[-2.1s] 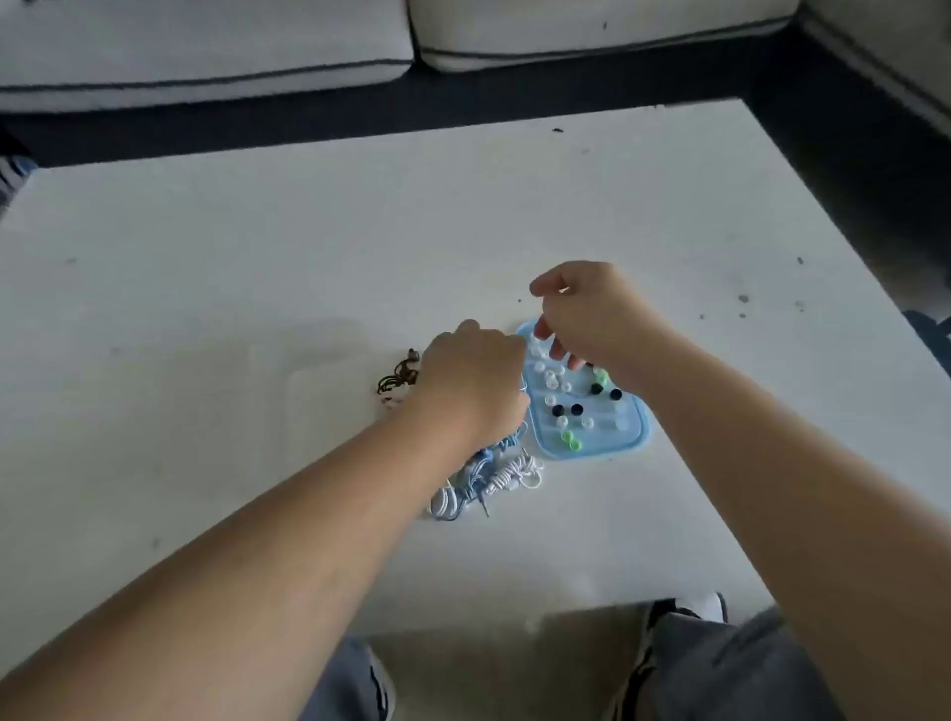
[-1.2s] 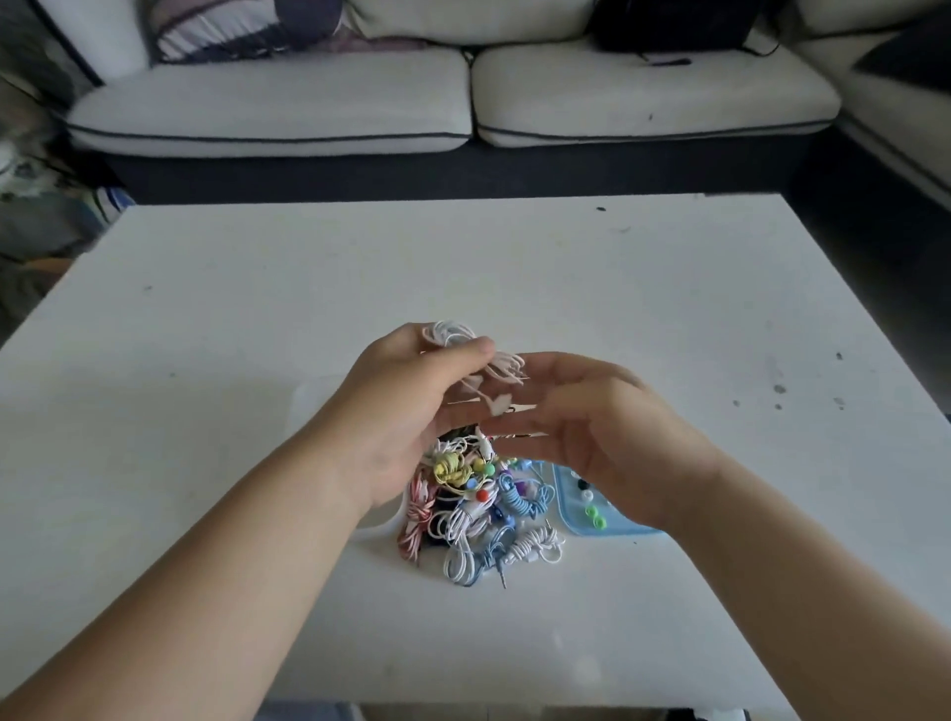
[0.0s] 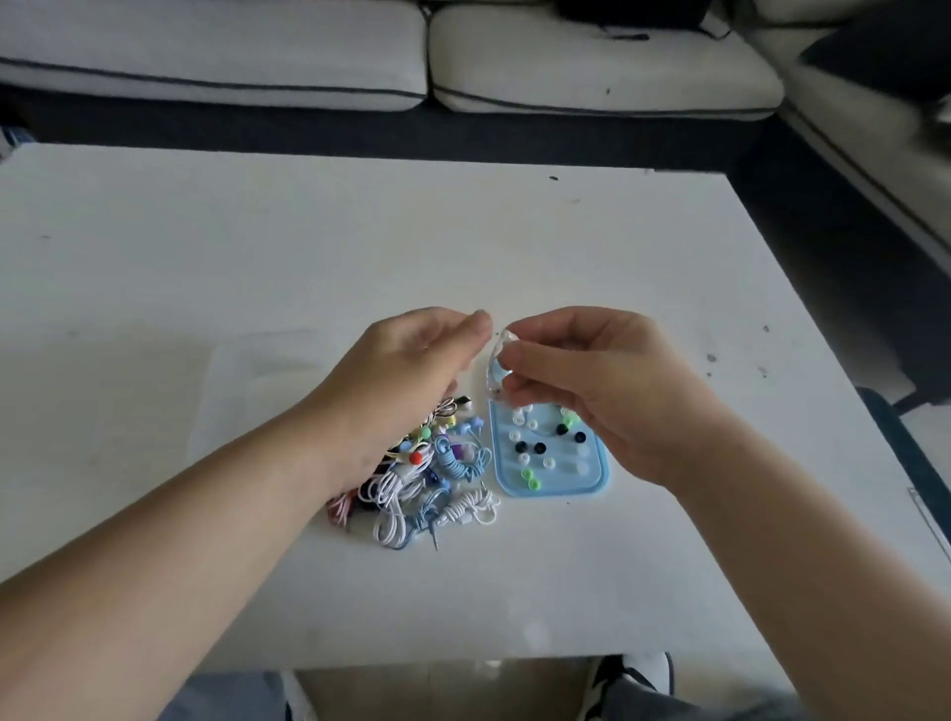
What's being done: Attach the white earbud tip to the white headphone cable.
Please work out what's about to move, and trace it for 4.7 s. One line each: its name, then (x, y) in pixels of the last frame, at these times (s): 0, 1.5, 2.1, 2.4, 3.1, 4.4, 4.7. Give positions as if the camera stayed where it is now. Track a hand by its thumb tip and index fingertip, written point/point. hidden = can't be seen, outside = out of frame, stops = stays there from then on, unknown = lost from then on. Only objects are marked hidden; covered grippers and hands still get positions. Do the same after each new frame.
white earphones with thin cable: (501, 364) (510, 396) (500, 417) (495, 411) (476, 361) (480, 349) (479, 348)
white earbud tip: (548, 464) (548, 464) (547, 456) (546, 452) (490, 342) (488, 329) (489, 320)
left hand: (498, 324)/(500, 340) (501, 383)/(520, 382) (495, 403)/(509, 402) (491, 395)/(505, 396) (466, 347)/(474, 338) (471, 325)/(475, 322) (469, 320)/(475, 321)
right hand: (512, 360)/(510, 350) (571, 430)/(574, 441) (563, 460)/(552, 476) (564, 455)/(553, 462) (496, 366)/(486, 347) (493, 344)/(486, 350) (495, 335)/(480, 336)

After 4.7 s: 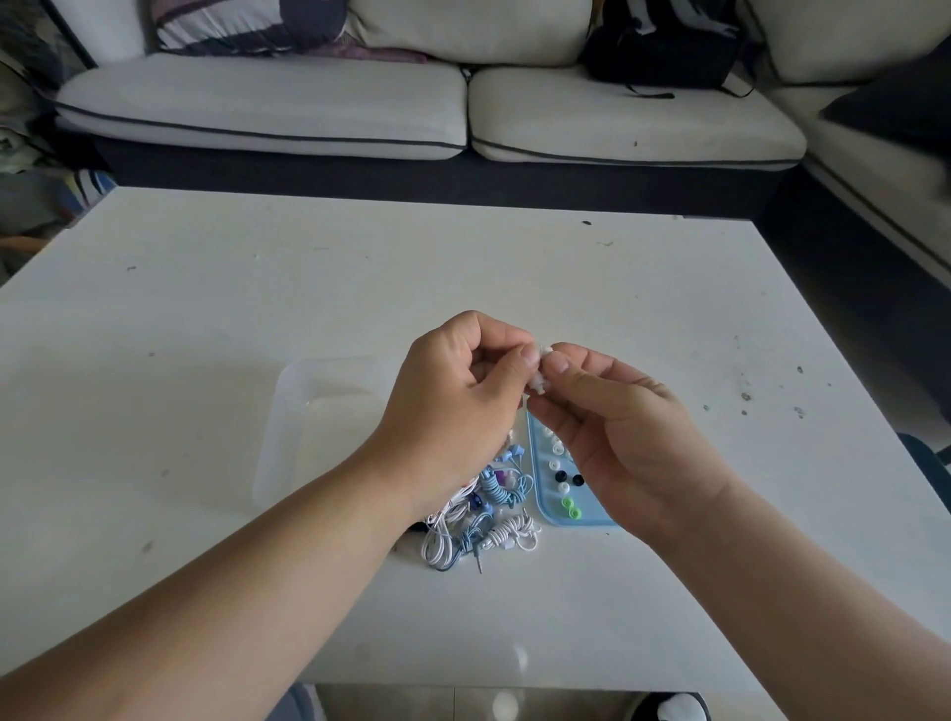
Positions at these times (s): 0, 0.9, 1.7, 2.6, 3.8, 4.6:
white earphones with thin cable: (535, 378) (545, 389) (518, 407) (497, 369) (492, 355) (497, 360)
white earbud tip: (545, 352) (548, 366) (534, 394) (506, 356) stops
white earbud tip: (563, 488) (563, 488) hidden (541, 375) (519, 366) (517, 371)
left hand: (526, 352)/(532, 354) (536, 365)/(542, 348) (536, 417)/(533, 385) (510, 380)/(503, 350) (499, 366)/(498, 336) (499, 372)/(500, 343)
right hand: (551, 367)/(534, 367) (559, 377)/(546, 371) (573, 481)/(575, 486) (547, 386)/(538, 390) (532, 375)/(522, 383) (531, 380)/(523, 379)

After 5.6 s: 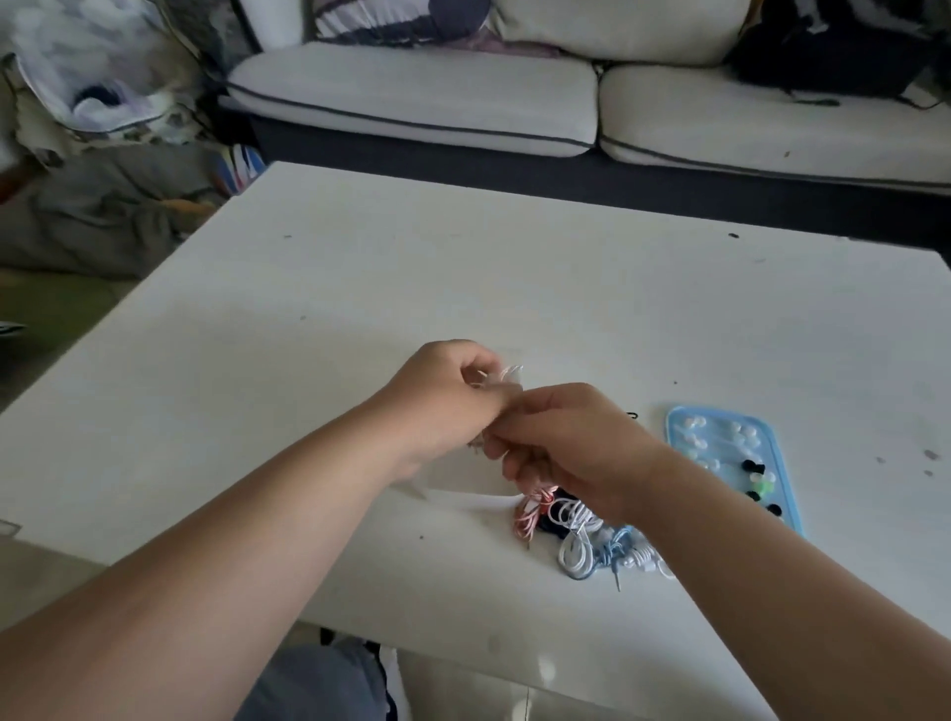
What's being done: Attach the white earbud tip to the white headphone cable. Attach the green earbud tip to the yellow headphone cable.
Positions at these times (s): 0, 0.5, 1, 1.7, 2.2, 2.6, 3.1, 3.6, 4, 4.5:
white earphones with thin cable: (502, 381) (516, 378) (516, 396) stops
yellow earphones: (591, 465) (591, 465) (598, 456) (593, 412) (688, 429) (715, 430) (716, 422) (666, 447) (666, 447) (661, 459)
left hand: (521, 379)/(510, 379) (524, 381)/(508, 364) (541, 455)/(601, 455) (619, 401)/(639, 407) (775, 422)/(772, 415) (796, 411)/(769, 421) (793, 451)/(768, 407) (743, 421)/(746, 391) (735, 412)/(753, 405) (720, 388)/(726, 387)
right hand: (490, 432)/(488, 443) (601, 386)/(588, 398) (625, 531)/(645, 556) (632, 464)/(631, 403) (781, 443)/(752, 423) (802, 445)/(779, 428) (791, 432)/(775, 421) (773, 422)/(761, 402) (766, 422)/(758, 405) (753, 435)/(745, 419)

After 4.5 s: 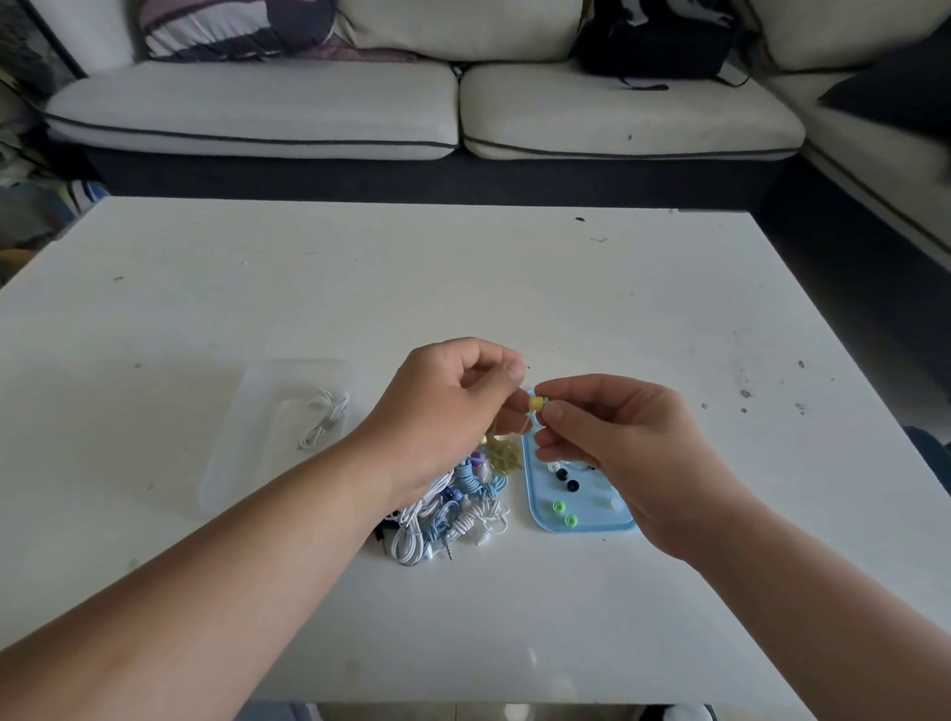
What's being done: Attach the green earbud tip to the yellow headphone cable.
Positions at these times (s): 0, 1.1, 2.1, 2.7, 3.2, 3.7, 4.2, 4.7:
yellow earphones: (505, 446) (561, 461) (536, 463) (505, 434) (500, 423) (497, 421) (502, 425) (506, 419)
green earbud tip: hidden (612, 447) hidden (543, 373) (528, 367) (526, 363) (524, 363) (525, 353)
left hand: (515, 373)/(523, 372) (572, 406)/(574, 406) (541, 411)/(548, 415) (513, 376)/(523, 368) (504, 362)/(513, 353) (506, 359)/(518, 349) (503, 359)/(514, 355) (508, 354)/(515, 346)
right hand: (549, 412)/(541, 399) (632, 403)/(636, 415) (625, 438)/(631, 441) (545, 386)/(539, 374) (535, 387)/(524, 379) (536, 377)/(526, 385) (530, 371)/(521, 385) (532, 365)/(528, 372)

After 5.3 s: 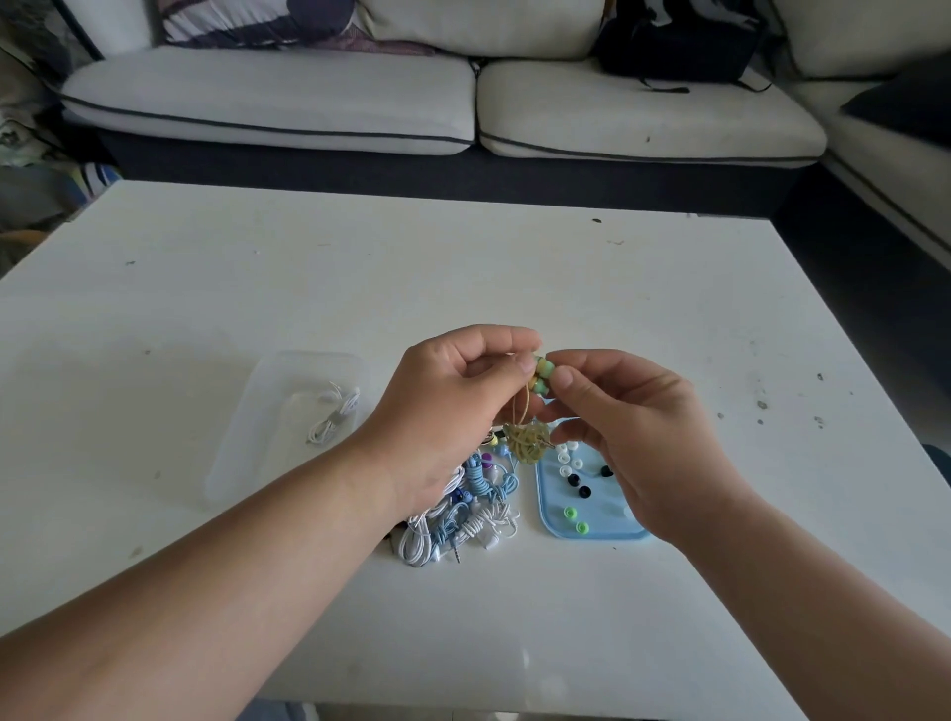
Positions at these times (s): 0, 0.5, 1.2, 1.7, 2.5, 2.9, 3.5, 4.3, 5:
yellow earphones: (528, 433) (527, 441) (542, 442) (559, 442) (544, 446) (542, 452) (486, 437) (470, 427) (476, 423)
green earbud tip: (545, 367) (555, 375) (545, 370) (551, 376) (539, 379) (540, 382) (496, 361) stops
green earbud tip: (614, 464) (614, 464) (614, 464) (613, 460) (611, 454) (612, 449) (532, 382) (515, 376) (517, 370)
left hand: (526, 366)/(538, 347) (533, 372)/(544, 362) (537, 396)/(545, 365) (565, 401)/(564, 387) (552, 406)/(549, 393) (553, 410)/(551, 396) (506, 387)/(512, 373) (498, 385)/(500, 373) (504, 377)/(503, 366)
right hand: (560, 377)/(547, 372) (575, 385)/(539, 381) (611, 395)/(610, 407) (631, 460)/(622, 473) (635, 451)/(642, 451) (624, 456)/(616, 446) (546, 390)/(525, 386) (530, 385)/(508, 377) (529, 376)/(514, 390)

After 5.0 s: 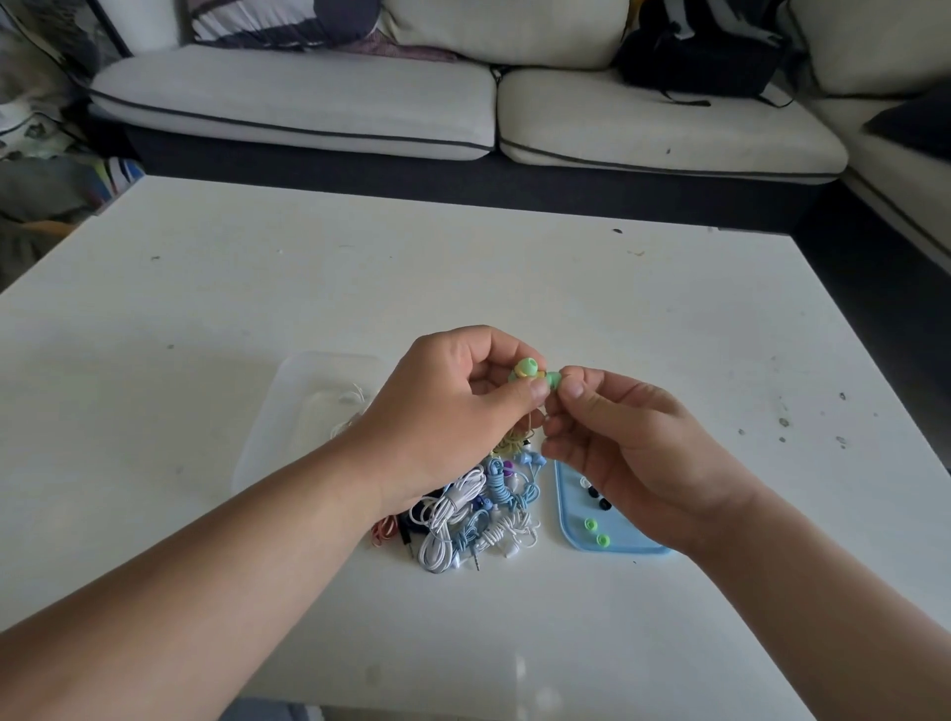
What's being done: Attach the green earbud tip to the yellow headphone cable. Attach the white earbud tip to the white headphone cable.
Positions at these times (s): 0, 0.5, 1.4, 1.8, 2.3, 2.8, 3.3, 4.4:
yellow earphones: (514, 433) (519, 429) (386, 398) (313, 492) (322, 493) (331, 494) (342, 495) (342, 495)
white earphones with thick coiled cable: (443, 520) (443, 520) (443, 520) (443, 520) (443, 520) (437, 518) (416, 411) (375, 404)
green earbud tip: (528, 367) (520, 359) (393, 334) (347, 433) hidden hidden hidden hidden
green earbud tip: (554, 381) (547, 367) (411, 345) hidden hidden hidden hidden hidden
left hand: (538, 386)/(537, 375) (533, 372)/(532, 366) (402, 355)/(404, 341) (340, 446)/(345, 436) (451, 430)/(449, 432) (445, 453)/(419, 462) (416, 358)/(437, 389) (396, 396)/(393, 386)
right hand: (565, 387)/(549, 401) (553, 381)/(542, 391) (487, 405)/(460, 378) (406, 417)/(377, 398) (511, 406)/(495, 415) (491, 520)/(491, 542) (476, 472)/(471, 417) (449, 465)/(446, 441)

